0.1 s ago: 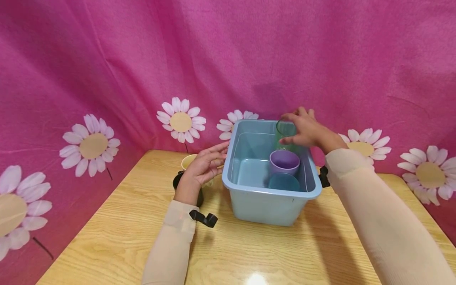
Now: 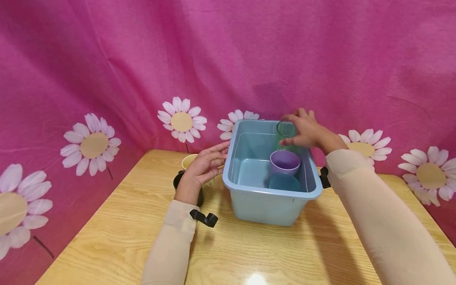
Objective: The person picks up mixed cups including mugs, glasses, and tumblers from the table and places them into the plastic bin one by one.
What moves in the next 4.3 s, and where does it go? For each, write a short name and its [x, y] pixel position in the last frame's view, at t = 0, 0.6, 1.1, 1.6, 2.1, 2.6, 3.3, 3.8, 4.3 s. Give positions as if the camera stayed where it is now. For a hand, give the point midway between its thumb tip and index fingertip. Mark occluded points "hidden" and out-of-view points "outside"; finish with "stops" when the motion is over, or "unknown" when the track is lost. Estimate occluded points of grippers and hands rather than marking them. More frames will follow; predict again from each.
right hand: [282, 132] [280, 141] [279, 146] [278, 147] [278, 149] [277, 148] [277, 149] [278, 148] [279, 142]

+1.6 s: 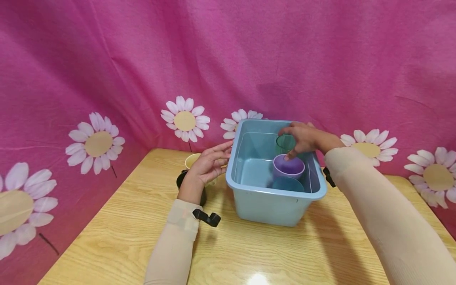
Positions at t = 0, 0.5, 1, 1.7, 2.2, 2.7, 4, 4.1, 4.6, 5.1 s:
right hand: [282, 147] [282, 149] [281, 148] [281, 148] [282, 148] [283, 142] [310, 138] [312, 140] [315, 146] [312, 152]

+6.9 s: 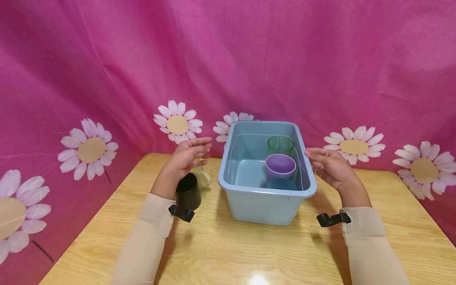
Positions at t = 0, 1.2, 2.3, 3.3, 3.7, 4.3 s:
black mug: [188, 192] [188, 192] [189, 194] [184, 191] [182, 184] [182, 168]
left hand: [213, 144] [200, 174] [199, 186] [195, 183] [193, 176] [195, 161]

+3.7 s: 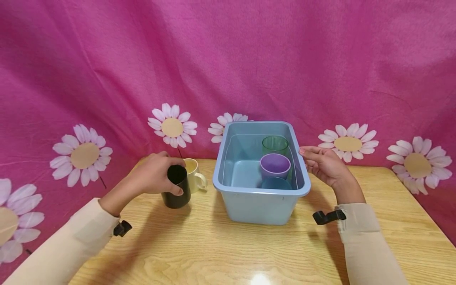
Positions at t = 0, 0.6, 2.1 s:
black mug: [177, 187] [176, 171] [211, 141]
left hand: [188, 179] [189, 163] [222, 133]

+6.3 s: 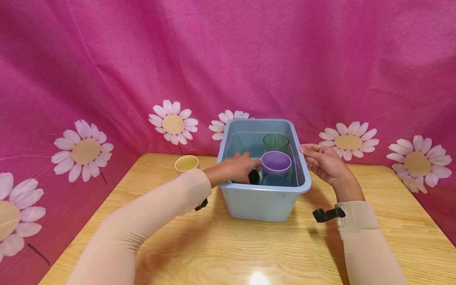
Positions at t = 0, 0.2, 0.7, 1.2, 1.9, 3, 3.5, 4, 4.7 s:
left hand: [257, 178] [257, 178] [256, 178] [257, 174] [240, 145] [204, 151] [194, 161] [195, 165] [196, 167]

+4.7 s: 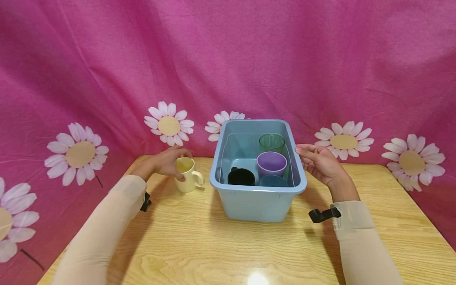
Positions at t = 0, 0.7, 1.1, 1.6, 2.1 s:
pale yellow mug: [185, 175] [184, 172] [184, 167] [177, 157] [174, 145]
left hand: [192, 168] [190, 165] [188, 160] [182, 151] [180, 139]

